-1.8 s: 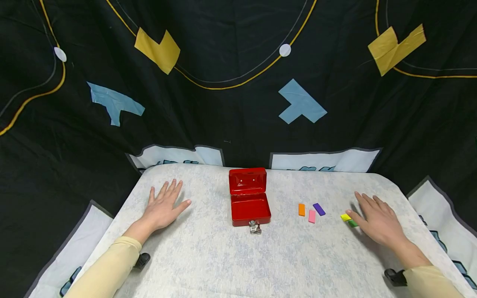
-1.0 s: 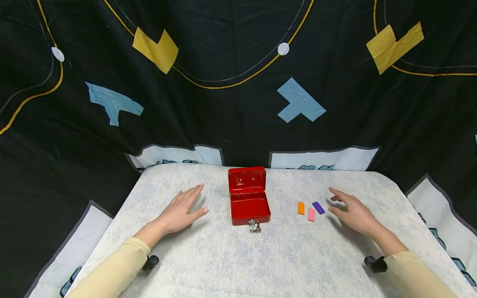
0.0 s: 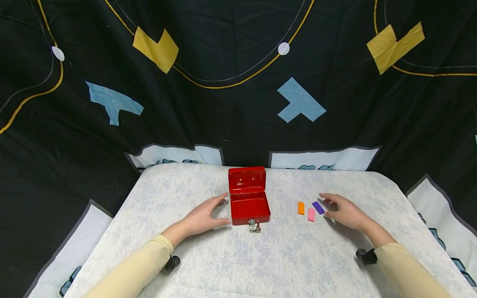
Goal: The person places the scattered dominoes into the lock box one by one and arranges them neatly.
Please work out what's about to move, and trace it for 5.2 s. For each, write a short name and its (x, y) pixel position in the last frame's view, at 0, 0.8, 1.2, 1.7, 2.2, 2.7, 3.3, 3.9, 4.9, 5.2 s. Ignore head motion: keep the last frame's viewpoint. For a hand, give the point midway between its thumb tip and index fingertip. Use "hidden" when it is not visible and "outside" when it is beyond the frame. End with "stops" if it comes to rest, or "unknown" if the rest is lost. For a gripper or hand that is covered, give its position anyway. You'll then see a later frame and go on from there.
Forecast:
purple domino: (318, 208) (318, 208) (318, 208) (318, 207) (318, 207) (318, 207) (316, 200) (298, 197) (261, 199) (250, 201)
right hand: (314, 203) (312, 206) (311, 206) (311, 206) (311, 206) (312, 206) (309, 199) (293, 197) (257, 199) (247, 201)

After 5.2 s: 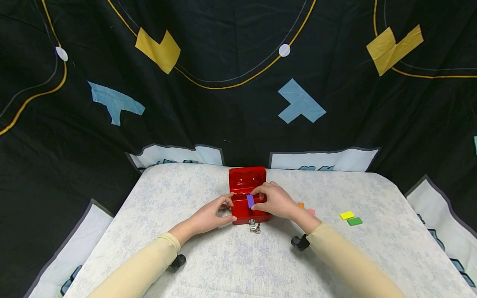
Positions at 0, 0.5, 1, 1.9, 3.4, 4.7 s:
purple domino: (250, 201) (240, 203) (236, 209) stops
right hand: (247, 201) (236, 204) (232, 208) (232, 210) (235, 204) (283, 200)

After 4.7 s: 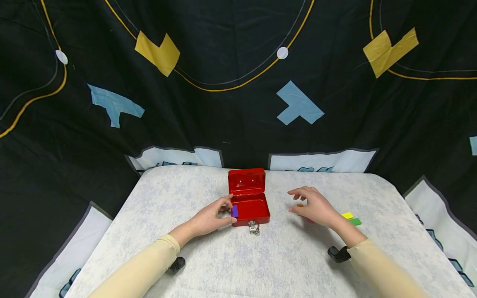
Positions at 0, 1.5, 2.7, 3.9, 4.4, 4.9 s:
pink domino: (310, 216) (310, 216) (310, 216) (310, 216) (311, 213) (301, 204)
right hand: (282, 201) (306, 216) (305, 217) (306, 217) (307, 212) (297, 204)

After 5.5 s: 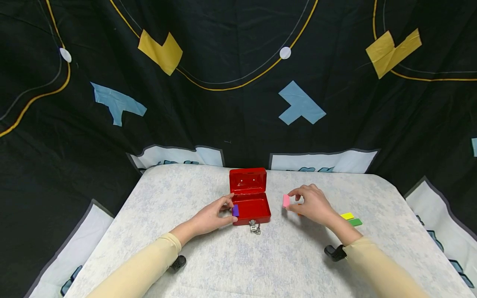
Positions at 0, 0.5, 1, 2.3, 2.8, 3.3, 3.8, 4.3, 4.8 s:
pink domino: (286, 201) (275, 201) (267, 201) (247, 204) (243, 207) stops
right hand: (282, 201) (272, 201) (263, 201) (243, 205) (239, 208) stops

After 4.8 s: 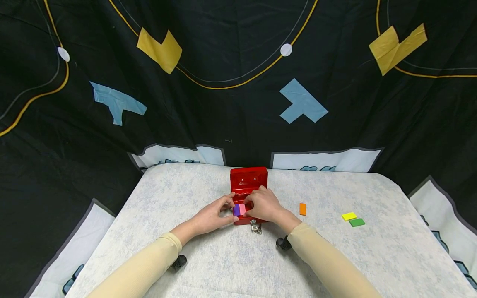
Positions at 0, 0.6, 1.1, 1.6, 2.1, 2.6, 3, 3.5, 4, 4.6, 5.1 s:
right hand: (239, 209) (239, 209) (239, 206) (245, 202) (257, 201) (273, 200) (287, 201) (297, 206) stops

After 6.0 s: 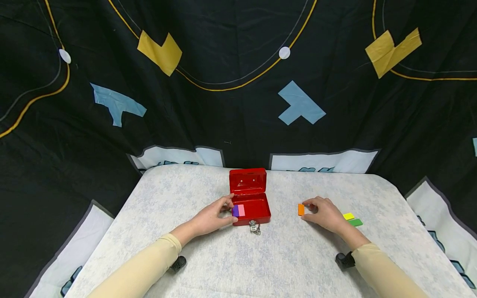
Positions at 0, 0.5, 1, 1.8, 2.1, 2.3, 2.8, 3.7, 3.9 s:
orange domino: (301, 209) (301, 210) (301, 210) (301, 210) (301, 210) (302, 210) (302, 209) (298, 201) (295, 198)
right hand: (296, 209) (296, 210) (296, 210) (296, 210) (296, 210) (296, 210) (297, 209) (293, 201) (291, 199)

